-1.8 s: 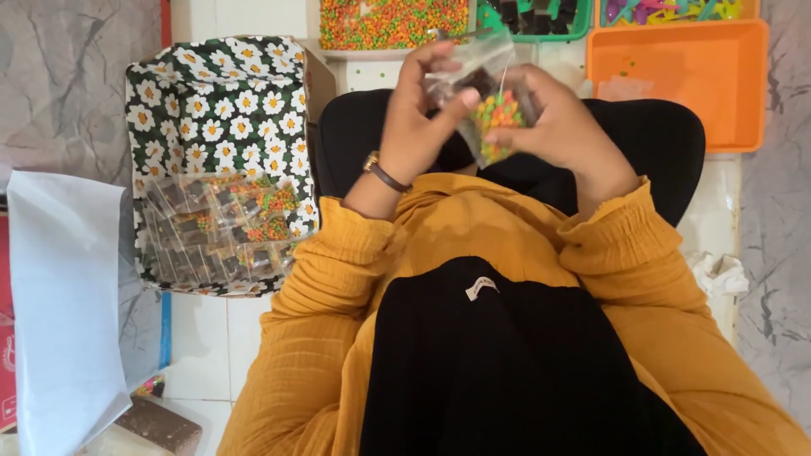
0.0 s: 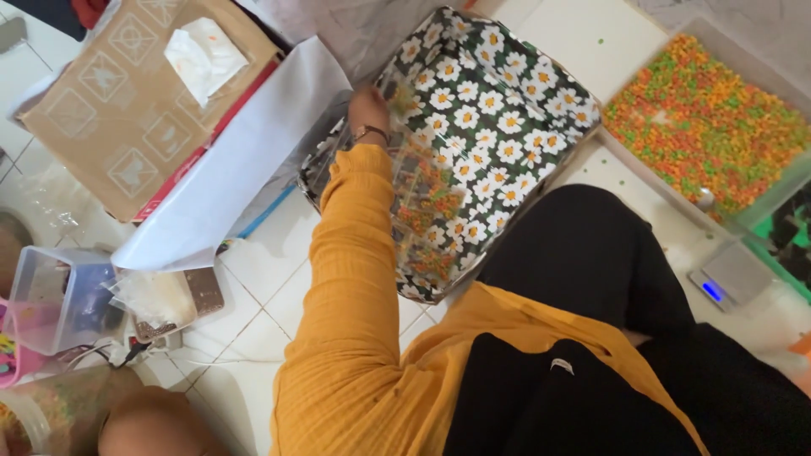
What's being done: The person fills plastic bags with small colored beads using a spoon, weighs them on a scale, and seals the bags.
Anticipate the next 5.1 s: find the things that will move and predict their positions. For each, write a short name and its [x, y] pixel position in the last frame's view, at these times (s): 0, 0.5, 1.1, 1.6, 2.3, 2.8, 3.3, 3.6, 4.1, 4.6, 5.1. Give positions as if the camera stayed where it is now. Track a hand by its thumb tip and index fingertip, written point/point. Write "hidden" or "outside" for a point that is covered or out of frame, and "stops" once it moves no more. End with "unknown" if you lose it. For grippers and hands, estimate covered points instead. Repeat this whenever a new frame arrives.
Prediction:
clear plastic zip bag: hidden hidden hidden [801, 407] outside outside outside [741, 317] [713, 329] [706, 353] [709, 358]
left hand: [372, 94]/[379, 98] [379, 122]/[383, 72] [485, 129]/[483, 118] [604, 182]/[604, 175] [605, 181]/[603, 173] [612, 187]/[609, 180] [633, 230]/[643, 193] [723, 391]/[784, 282] [722, 408]/[801, 328] [714, 423]/outside [728, 414]/[806, 385]

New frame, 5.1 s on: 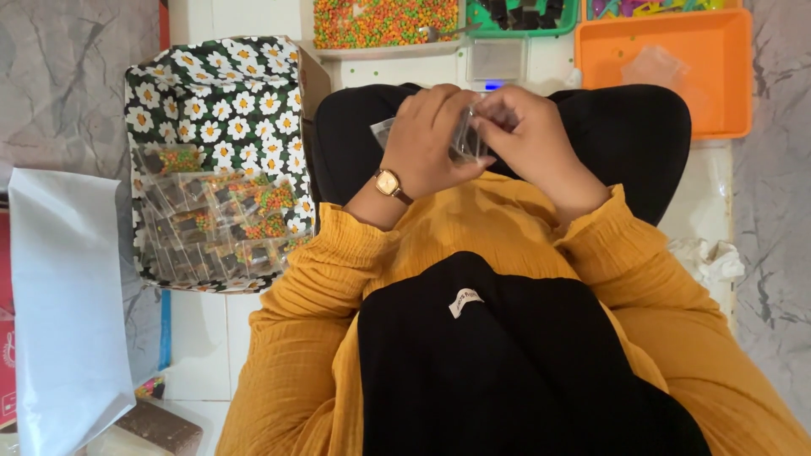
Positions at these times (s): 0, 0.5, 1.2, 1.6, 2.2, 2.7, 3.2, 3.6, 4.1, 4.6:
clear plastic zip bag: [459, 136] [460, 117] [467, 122] [462, 119] [463, 140] [473, 99] [484, 101] [476, 102] [471, 58] [461, 59]
small teal plastic spoon: hidden hidden hidden hidden hidden hidden hidden [664, 4] outside [462, 53]
left hand: [490, 158]/[479, 94] [489, 157]/[453, 70] [424, 131]/[423, 154] [421, 128]/[423, 132] [475, 153]/[496, 107] [488, 109]/[490, 63] [498, 111]/[504, 62] [492, 113]/[491, 66] [497, 69]/[467, 15] [475, 67]/[461, 22]
right hand: [474, 123]/[477, 111] [484, 117]/[487, 121] [511, 98]/[508, 104] [516, 95]/[506, 110] [492, 126]/[501, 127] outside [588, 5]/[591, 16] [626, 16]/[633, 13] outside [462, 69]/[460, 41]

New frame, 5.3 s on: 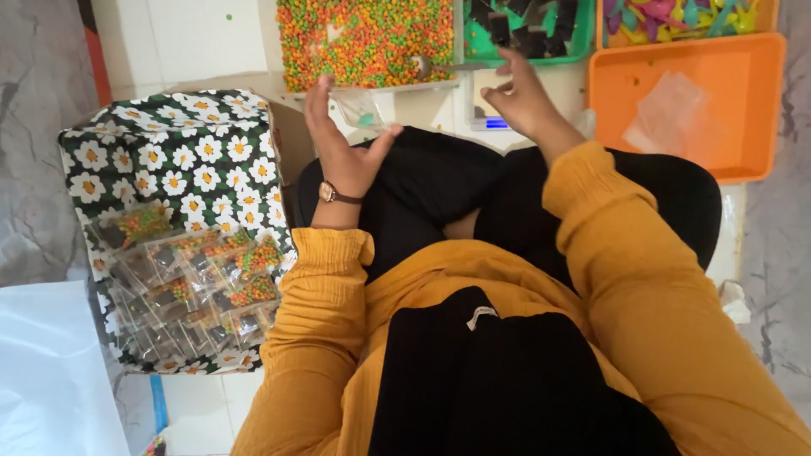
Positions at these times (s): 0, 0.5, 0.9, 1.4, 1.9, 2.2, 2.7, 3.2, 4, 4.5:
clear plastic zip bag: [361, 111] [361, 94] [361, 92] [365, 90] [366, 87] [363, 69] [397, 48] [389, 50] [369, 41] [383, 57]
small teal plastic spoon: [366, 120] [362, 99] [365, 96] [359, 89] [360, 91] [353, 74] [389, 54] [380, 53] [363, 51] [369, 64]
metal spoon: [437, 67] [435, 62] [430, 38] [451, 11] [457, 67] [456, 66] [460, 30] [425, 30] [436, 85] [443, 63]
left hand: [399, 124]/[322, 83] [386, 100]/[340, 65] [387, 101]/[342, 62] [389, 99]/[350, 62] [393, 100]/[349, 57] [390, 85]/[344, 41] [413, 66]/[388, 23] [411, 58]/[373, 22] [399, 51]/[345, 15] [406, 74]/[365, 35]
right hand: [482, 89]/[499, 50] [456, 58]/[449, 52] [448, 49]/[438, 36] [472, 38]/[453, 18] [483, 58]/[471, 61] [492, 53]/[476, 60] [503, 26]/[487, 29] [462, 49]/[452, 33] [464, 84]/[453, 81] [479, 66]/[466, 64]

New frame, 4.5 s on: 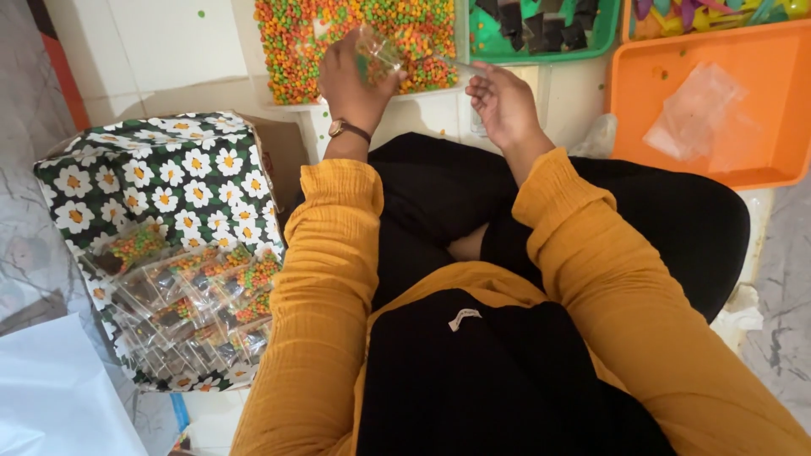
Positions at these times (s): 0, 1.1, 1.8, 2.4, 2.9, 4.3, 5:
clear plastic zip bag: [378, 56] [345, 38] [380, 53] [388, 52] [366, 37] [388, 46] [345, 31]
small teal plastic spoon: [362, 65] [347, 43] [367, 63] [372, 61] [368, 40] [377, 59] [357, 46]
metal spoon: [446, 60] [453, 61] [453, 56] [426, 37] [448, 60] [433, 27] [416, 56]
left hand: [405, 74]/[356, 31] [379, 50]/[318, 20] [410, 66]/[358, 27] [417, 63]/[367, 28] [394, 47]/[342, 18] [415, 53]/[367, 22] [378, 38]/[309, 18]
right hand: [489, 67]/[474, 63] [482, 72]/[475, 64] [503, 62]/[487, 54] [467, 71]/[455, 51] [476, 74]/[466, 63] [473, 66]/[463, 42] [438, 78]/[428, 62]

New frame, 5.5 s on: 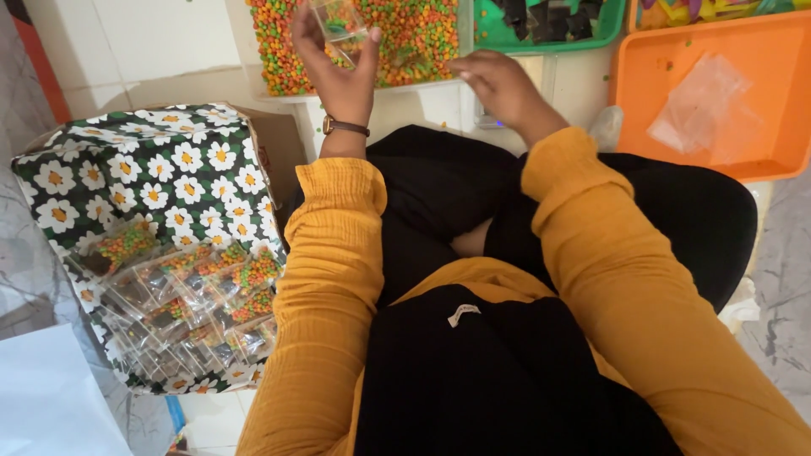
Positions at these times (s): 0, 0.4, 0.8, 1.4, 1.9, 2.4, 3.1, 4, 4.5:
clear plastic zip bag: [338, 24] [370, 35] [365, 27] [397, 36] [389, 30] [381, 39] [523, 95] stops
small teal plastic spoon: [335, 27] [367, 38] [366, 26] hidden hidden hidden hidden hidden hidden
metal spoon: [431, 63] [450, 53] [458, 54] [452, 23] [456, 17] [448, 64] stops
left hand: [371, 30]/[307, 5] [400, 47]/[347, 16] [395, 44]/[341, 12] [416, 50]/[378, 6] [414, 46]/[369, 4] [414, 49]/[356, 9] [524, 154]/[474, 62] [407, 154]/[377, 121] [413, 159]/[388, 127]
right hand: [462, 74]/[445, 63] [487, 58]/[473, 51] [505, 59]/[488, 51] [510, 35]/[493, 26] [511, 34]/[497, 23] [483, 70]/[501, 39] [562, 83]/[564, 80] [611, 65]/[615, 57] [565, 93]/[566, 94]

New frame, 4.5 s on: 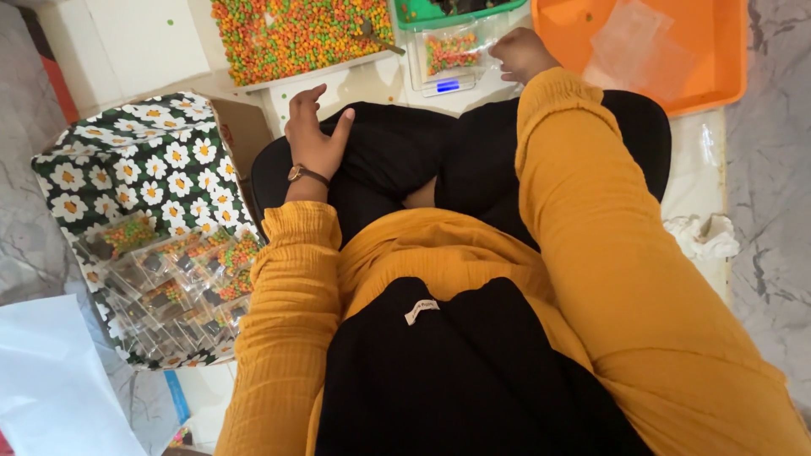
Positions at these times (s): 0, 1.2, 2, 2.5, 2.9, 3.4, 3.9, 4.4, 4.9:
clear plastic zip bag: [456, 52] [373, 92] [355, 89] [357, 89] [355, 89] [358, 88] [386, 104] [408, 140] [396, 172]
small teal plastic spoon: hidden [371, 88] [352, 76] [353, 75] [353, 74] hidden hidden hidden hidden
dark brown sauce sachet: hidden hidden hidden hidden hidden outside [471, 22] [435, 110] [400, 174]
left hand: [349, 110]/[326, 87] [397, 113]/[352, 58] [375, 87]/[330, 50] [376, 87]/[330, 49] [376, 87]/[331, 49] [378, 90]/[333, 50] [410, 121]/[361, 70] [431, 169]/[387, 110] [422, 204]/[373, 146]
right hand: [491, 46]/[496, 49] [392, 100]/[390, 78] [490, 8]/[489, 6] [483, 2]/outside outside outside [476, 23]/[488, 8] [459, 117]/[450, 86] [422, 175]/[413, 146]

